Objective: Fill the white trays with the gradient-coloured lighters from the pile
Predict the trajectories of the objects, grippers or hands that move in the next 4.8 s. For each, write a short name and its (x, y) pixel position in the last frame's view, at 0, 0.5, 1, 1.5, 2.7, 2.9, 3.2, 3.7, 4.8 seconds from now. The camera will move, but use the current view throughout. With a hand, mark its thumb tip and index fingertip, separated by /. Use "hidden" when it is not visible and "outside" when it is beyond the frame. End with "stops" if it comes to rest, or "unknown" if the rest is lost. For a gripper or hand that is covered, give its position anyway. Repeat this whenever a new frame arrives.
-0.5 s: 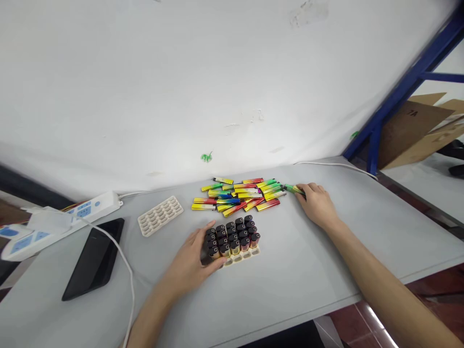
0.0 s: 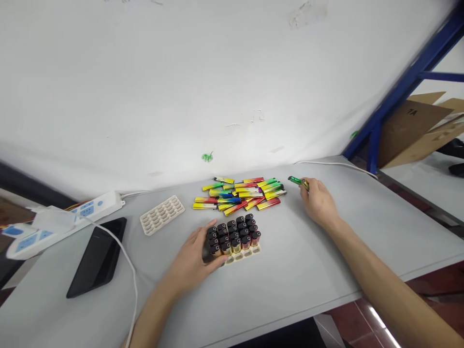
blue-yellow lighter: (304, 184) (289, 200) (297, 192) (289, 193) (311, 203) (312, 202) (312, 203) (288, 222) (219, 263)
green-yellow lighter: (297, 181) (285, 198) (286, 204) (286, 213) stops
left hand: (223, 254)/(215, 220) (224, 254)/(216, 221) (224, 255)/(216, 221) (224, 254)/(216, 221) (225, 255)/(217, 220) (225, 258)/(216, 220) (226, 271)/(214, 220) (222, 257)/(214, 220) (223, 270)/(215, 221)
right hand: (302, 188)/(299, 183) (282, 200)/(288, 204) (294, 194)/(291, 187) (294, 196)/(296, 188) (311, 191)/(311, 209) (313, 191)/(311, 209) (312, 192)/(311, 209) (290, 223)/(288, 224) (229, 269)/(226, 263)

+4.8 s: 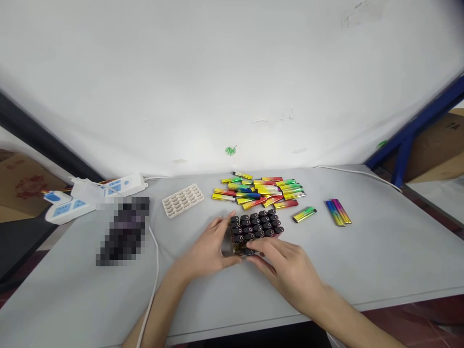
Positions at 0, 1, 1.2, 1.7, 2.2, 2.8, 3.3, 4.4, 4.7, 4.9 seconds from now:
green-yellow lighter: (304, 214) (305, 212) (304, 214) (318, 200) (307, 204) (307, 212) (314, 211) (316, 212) (310, 211) (313, 226)
right hand: (253, 257)/(250, 251) (297, 214)/(311, 206) (293, 219)/(312, 205) (308, 203)/(307, 197) (304, 198)/(300, 206) (312, 198)/(301, 209) (320, 197)/(305, 214) (322, 197)/(307, 208) (306, 213)/(301, 212) (303, 232)/(300, 226)

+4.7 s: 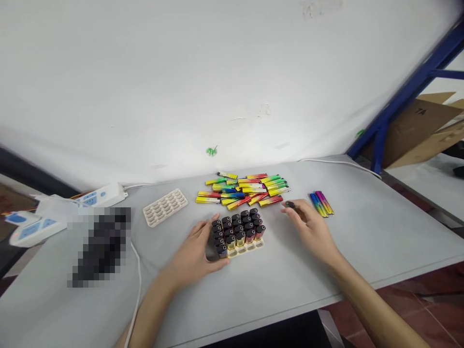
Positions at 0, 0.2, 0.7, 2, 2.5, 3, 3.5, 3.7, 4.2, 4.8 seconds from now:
white tray with lighters: (239, 243) (239, 242) (238, 239) (238, 242) (236, 239) (234, 233) (239, 233) stops
green-yellow lighter: (291, 207) (292, 222) (238, 250) (235, 244) stops
blue-yellow lighter: (318, 204) (318, 204) (318, 204) (317, 201) (312, 211) (330, 224) (337, 231) (336, 233) (333, 232) (253, 242)
left hand: (225, 258)/(218, 214) (225, 258)/(218, 214) (231, 262)/(213, 211) (232, 255)/(211, 209) (230, 250)/(209, 210) (231, 245)/(211, 216) (233, 248)/(211, 217) (232, 247)/(211, 217) (232, 247)/(211, 219) (233, 248)/(216, 221)
right hand: (287, 209)/(283, 208) (283, 230)/(281, 223) (229, 263)/(236, 248) (312, 204)/(318, 201) (304, 212)/(301, 204) (324, 217)/(319, 231) (332, 218)/(333, 241) (335, 217)/(331, 241) (336, 219)/(315, 231) (257, 245)/(252, 236)

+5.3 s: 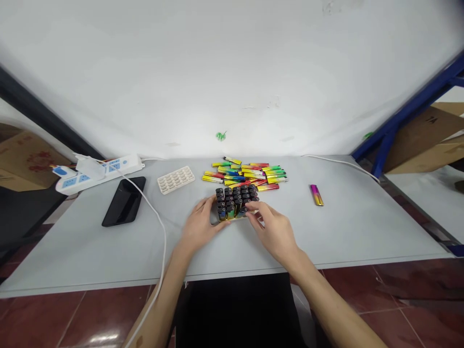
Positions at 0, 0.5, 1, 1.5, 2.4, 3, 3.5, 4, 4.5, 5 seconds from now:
purple-yellow lighter: (317, 195) (317, 195) (316, 192) (288, 181) (291, 193) (291, 194) (284, 194) (250, 211) (247, 209) (246, 210)
right hand: (250, 214)/(247, 208) (251, 216)/(245, 209) (315, 195)/(321, 195) (291, 176)/(284, 180) (294, 183)/(290, 199) (294, 182)/(289, 200) (289, 186)/(277, 194) (254, 213)/(251, 207) (251, 211)/(248, 204) (254, 213)/(249, 207)

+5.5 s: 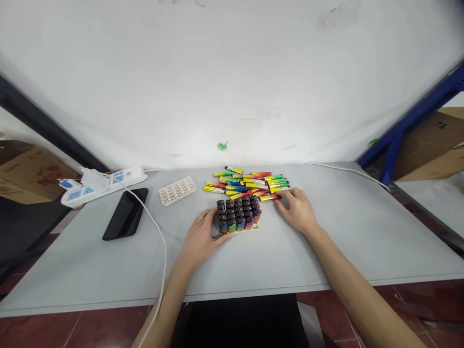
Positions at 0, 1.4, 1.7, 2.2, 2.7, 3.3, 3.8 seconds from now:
red-yellow lighter: (271, 196) (302, 204) (300, 203) (291, 201) (261, 222) (258, 221) (257, 221)
right hand: (278, 200)/(278, 194) (303, 192)/(299, 207) (303, 191)/(295, 207) (296, 195)/(284, 198) (258, 224)/(259, 217) (262, 223)/(260, 218) (272, 211)/(270, 205)

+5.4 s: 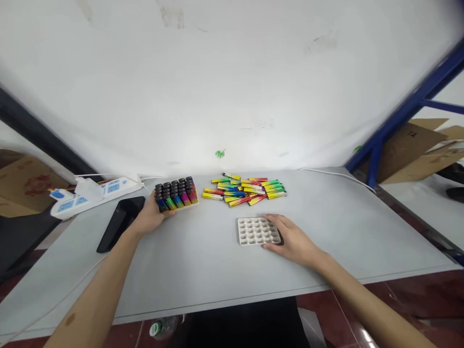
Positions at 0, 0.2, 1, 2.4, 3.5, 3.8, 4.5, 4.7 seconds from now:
empty white tray: (258, 231) (258, 231) (252, 221) (244, 223) stops
green-yellow lighter: (276, 194) (276, 194) (277, 198) (282, 199) (263, 194) (234, 207) (230, 208) (230, 209)
red-yellow lighter: (239, 201) (239, 201) (239, 201) (227, 207) (220, 203) (219, 201) (221, 200) (226, 201)
right hand: (265, 246)/(262, 217) (267, 241)/(263, 213) (275, 193)/(286, 195) (284, 187)/(281, 206) (266, 194)/(265, 195) (234, 207)/(235, 202) (232, 210)/(228, 198) (242, 202)/(237, 193)

